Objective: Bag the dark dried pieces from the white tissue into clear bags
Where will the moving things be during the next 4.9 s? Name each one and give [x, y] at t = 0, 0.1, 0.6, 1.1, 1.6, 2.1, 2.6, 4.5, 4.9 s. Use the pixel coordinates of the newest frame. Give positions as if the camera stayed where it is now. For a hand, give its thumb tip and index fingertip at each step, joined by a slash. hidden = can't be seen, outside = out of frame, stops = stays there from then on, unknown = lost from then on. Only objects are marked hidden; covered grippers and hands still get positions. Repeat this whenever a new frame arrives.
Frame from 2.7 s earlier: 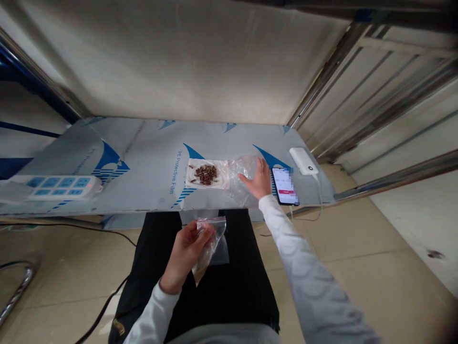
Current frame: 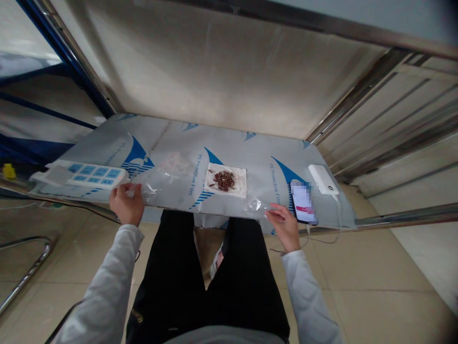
clear zip bag: [258, 205] [260, 204] [240, 188] [239, 194] [237, 198] [202, 183] [200, 208] hidden hidden
left hand: [140, 185]/[134, 186] [139, 186]/[133, 186] [148, 191]/[130, 188] [138, 185]/[130, 186] [175, 164]/[173, 155] [169, 167]/[167, 156] [187, 194]/[190, 197] [182, 172]/[171, 161] [182, 173]/[171, 161]
right hand: [267, 211]/[271, 206] [269, 207]/[270, 202] [245, 192]/[244, 192] [246, 193]/[245, 193] [248, 201]/[249, 196] [214, 187]/[216, 183] [218, 201]/[219, 197] unknown

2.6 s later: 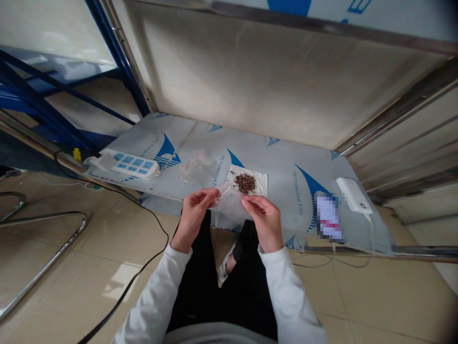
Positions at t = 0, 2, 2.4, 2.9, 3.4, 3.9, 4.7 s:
small clear zip bag: hidden hidden hidden hidden hidden [224, 168] [234, 221]
left hand: [217, 191]/[218, 195] [205, 171]/[196, 159] [205, 171]/[196, 159] [199, 170]/[198, 161] [197, 166]/[197, 161] [221, 172]/[214, 184] [240, 231]/[236, 235]

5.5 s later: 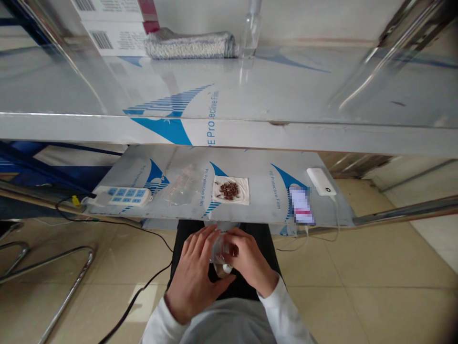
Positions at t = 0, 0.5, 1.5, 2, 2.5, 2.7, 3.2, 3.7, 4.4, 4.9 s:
small clear zip bag: [220, 250] [216, 240] [203, 241] [205, 229] [226, 218] [226, 219] [211, 222] [207, 222] [218, 225] [201, 224]
left hand: [226, 268]/[223, 239] [224, 241]/[221, 237] [213, 237]/[210, 235] [215, 224]/[212, 223] [235, 218]/[232, 211] [236, 219]/[232, 213] [222, 218]/[217, 216] [217, 218]/[213, 216] [225, 225]/[224, 219] [212, 220]/[207, 218]
right hand: [221, 253]/[217, 248] [229, 216]/[227, 216] [231, 185]/[233, 184] [235, 185]/[233, 185] [230, 215]/[226, 213] [227, 216]/[225, 215] [239, 197]/[238, 193] [239, 195]/[236, 194] [218, 224]/[215, 221] [234, 196]/[232, 194]

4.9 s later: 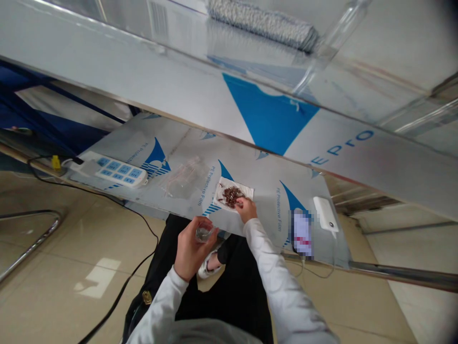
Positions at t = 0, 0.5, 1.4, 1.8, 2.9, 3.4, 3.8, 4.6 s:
small clear zip bag: [203, 233] [218, 241] [232, 271] [230, 273] [224, 273] [230, 268] [233, 260] [268, 200]
left hand: [216, 231]/[210, 228] [229, 244]/[228, 236] [230, 268]/[228, 265] [223, 271]/[221, 268] [233, 274]/[231, 268] [230, 263]/[236, 267] [229, 250]/[237, 262] [181, 181]/[178, 174]
right hand: [236, 204]/[234, 202] [224, 243]/[222, 239] [242, 272]/[236, 267] [240, 279]/[234, 271] [241, 279]/[236, 280] [240, 264]/[241, 267] [242, 257]/[239, 260] [276, 190]/[285, 188]

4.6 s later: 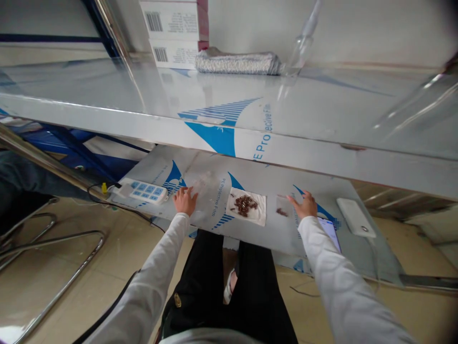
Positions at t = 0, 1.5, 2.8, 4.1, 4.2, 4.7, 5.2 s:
small clear zip bag: hidden [231, 234] [237, 270] [225, 246] [227, 248] [221, 253] [211, 250]
left hand: [195, 194]/[192, 189] [224, 246]/[221, 240] [246, 287]/[245, 256] [233, 248]/[228, 241] [236, 251]/[232, 243] [231, 252]/[226, 246] [222, 246]/[216, 242]
right hand: [287, 194]/[299, 192] [239, 229]/[237, 225] [244, 270]/[237, 265] [241, 231]/[239, 225] [234, 249]/[232, 242] [238, 235]/[234, 232] [247, 212]/[245, 213]

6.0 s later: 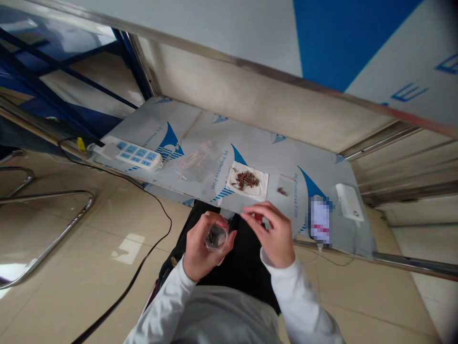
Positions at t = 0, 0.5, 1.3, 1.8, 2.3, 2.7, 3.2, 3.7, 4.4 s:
small clear zip bag: [216, 236] [202, 238] [203, 238] [209, 238] [221, 238] [233, 245] [241, 255] [244, 252] [251, 257]
left hand: [230, 235]/[223, 229] [219, 233]/[211, 229] [219, 234]/[212, 229] [223, 235]/[216, 229] [232, 243]/[226, 233] [234, 247]/[232, 229] [235, 249]/[234, 246] [243, 252]/[241, 247] [256, 258]/[255, 254]
right hand: [244, 215]/[242, 211] [248, 187]/[249, 184] [252, 187]/[249, 187] [249, 192]/[248, 191] [222, 251]/[218, 245] [251, 251]/[246, 246] [250, 251]/[244, 252] [256, 256]/[253, 256] [264, 259]/[262, 259]

